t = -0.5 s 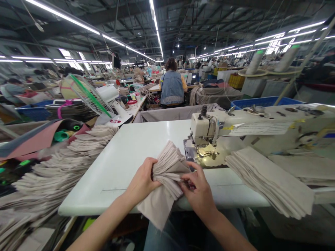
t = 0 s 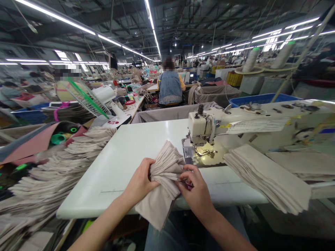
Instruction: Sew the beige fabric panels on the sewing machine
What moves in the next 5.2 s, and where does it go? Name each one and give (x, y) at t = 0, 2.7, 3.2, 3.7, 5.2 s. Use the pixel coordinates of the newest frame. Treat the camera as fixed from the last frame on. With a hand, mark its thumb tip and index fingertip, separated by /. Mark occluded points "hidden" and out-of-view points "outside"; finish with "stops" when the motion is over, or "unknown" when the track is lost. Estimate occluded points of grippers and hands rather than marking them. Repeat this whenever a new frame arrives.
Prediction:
stack of beige fabric panels: (171, 162) outside outside hidden hidden
stack of beige fabric panels: (159, 194) (161, 178) (161, 178) (161, 178) (167, 178)
pink thread snips: (188, 184) hidden hidden (193, 180) (196, 191)
left hand: (155, 178)/(157, 164) outside outside outside (159, 184)/(160, 176)

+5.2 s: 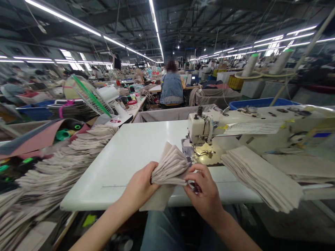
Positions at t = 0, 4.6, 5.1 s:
stack of beige fabric panels: (166, 174) outside outside
left hand: (158, 179)/(160, 172) outside (13, 191)/outside

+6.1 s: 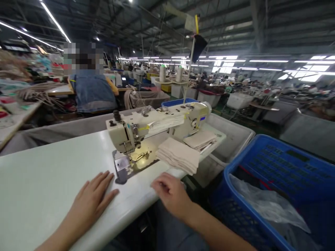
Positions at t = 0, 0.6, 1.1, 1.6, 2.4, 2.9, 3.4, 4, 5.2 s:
pink thread snips: (164, 187) (199, 169) (198, 164) (200, 152) (198, 163) (159, 185) (163, 185) (158, 202) (152, 210)
beige fabric panel: (180, 151) (180, 151) (180, 151) (178, 151) (170, 195) (146, 210) (124, 194) (133, 193) (131, 192)
left hand: (116, 191)/(114, 176) (114, 190)/(111, 177) (153, 181)/(155, 172) (177, 169)/(181, 159) (182, 172)/(181, 175) (147, 181)/(143, 187) (108, 169)/(105, 175) (126, 167)/(128, 169) (127, 163)/(126, 165)
right hand: (153, 183)/(153, 192) (189, 174)/(190, 158) (187, 163)/(187, 156) (194, 149)/(194, 151) (182, 168)/(177, 165) (142, 192)/(145, 193) (149, 195)/(151, 191) (148, 205)/(146, 205) (155, 202)/(145, 205)

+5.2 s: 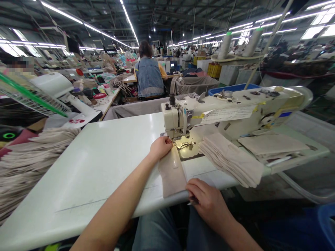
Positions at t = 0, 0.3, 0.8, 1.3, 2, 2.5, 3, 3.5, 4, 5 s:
pink thread snips: (193, 202) (191, 198) (192, 199) (190, 190) (182, 171) (186, 174) (208, 175) (257, 161) (261, 195) (205, 177)
beige fabric panel: (172, 172) (172, 170) (172, 165) (170, 161) (167, 149) (163, 139) (161, 133) (160, 133) (146, 140) (146, 140)
beige fabric panel: (234, 156) (234, 156) (234, 156) (234, 156) (234, 156) (234, 156) (234, 156) (234, 156) (213, 179) (188, 193)
left hand: (171, 145)/(169, 147) (171, 144)/(169, 146) (176, 168)/(180, 167) (178, 191)/(185, 184) (175, 171)/(180, 167) (174, 158)/(175, 157) (172, 150)/(175, 149) (172, 149)/(175, 146) (157, 155)/(163, 156) (182, 167)/(180, 169)
right hand: (195, 194)/(186, 193) (195, 193)/(186, 192) (195, 196)/(184, 188) (194, 190)/(181, 180) (186, 171)/(176, 163) (192, 173)/(180, 163) (211, 173)/(198, 161) (244, 156)/(244, 157) (238, 191)/(236, 184) (199, 175)/(193, 181)

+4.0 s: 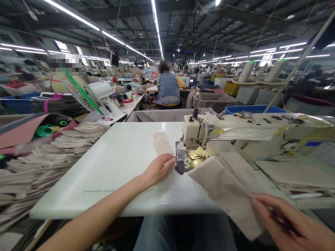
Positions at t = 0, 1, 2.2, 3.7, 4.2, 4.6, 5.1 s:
pink thread snips: (281, 220) (220, 189) (211, 204) (210, 204) (219, 190) (227, 196) (221, 199)
beige fabric panel: (228, 193) (202, 200) (200, 192) (199, 192) (196, 195) (188, 181) (192, 189)
left hand: (175, 159)/(178, 161) (197, 174)/(195, 176) (203, 181)/(202, 179) (201, 180)/(202, 180) (198, 170)/(194, 171) (182, 155)/(180, 155) (190, 167)/(195, 162)
right hand: (255, 210)/(252, 203) (215, 184)/(207, 190) (207, 182)/(201, 194) (207, 182)/(200, 196) (206, 194)/(205, 178) (212, 194)/(211, 189) (211, 191)/(209, 195)

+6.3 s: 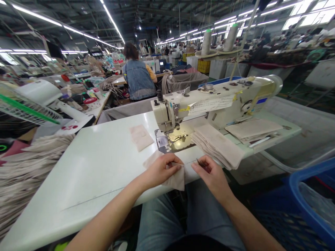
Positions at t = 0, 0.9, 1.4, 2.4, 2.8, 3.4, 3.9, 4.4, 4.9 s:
pink thread snips: (203, 165) (203, 175) (185, 180) (182, 178) (181, 178) (182, 177) (178, 166) (209, 156) (240, 152)
beige fabric panel: (169, 173) (171, 169) (167, 165) (166, 162) (165, 160) (164, 155) (162, 148) (158, 141) (155, 135)
left hand: (180, 167)/(182, 168) (161, 146)/(162, 149) (164, 141)/(164, 144) (164, 140)/(163, 142) (155, 138)/(154, 137) (172, 182)/(180, 176) (171, 171)/(175, 166) (169, 160)/(174, 156) (167, 152)/(170, 149)
right hand: (191, 163)/(197, 169) (193, 173)/(195, 176) (190, 179)/(180, 179) (189, 177)/(179, 178) (189, 177)/(177, 176) (189, 177)/(176, 172) (185, 165)/(172, 163) (207, 153)/(203, 148) (230, 148)/(234, 147)

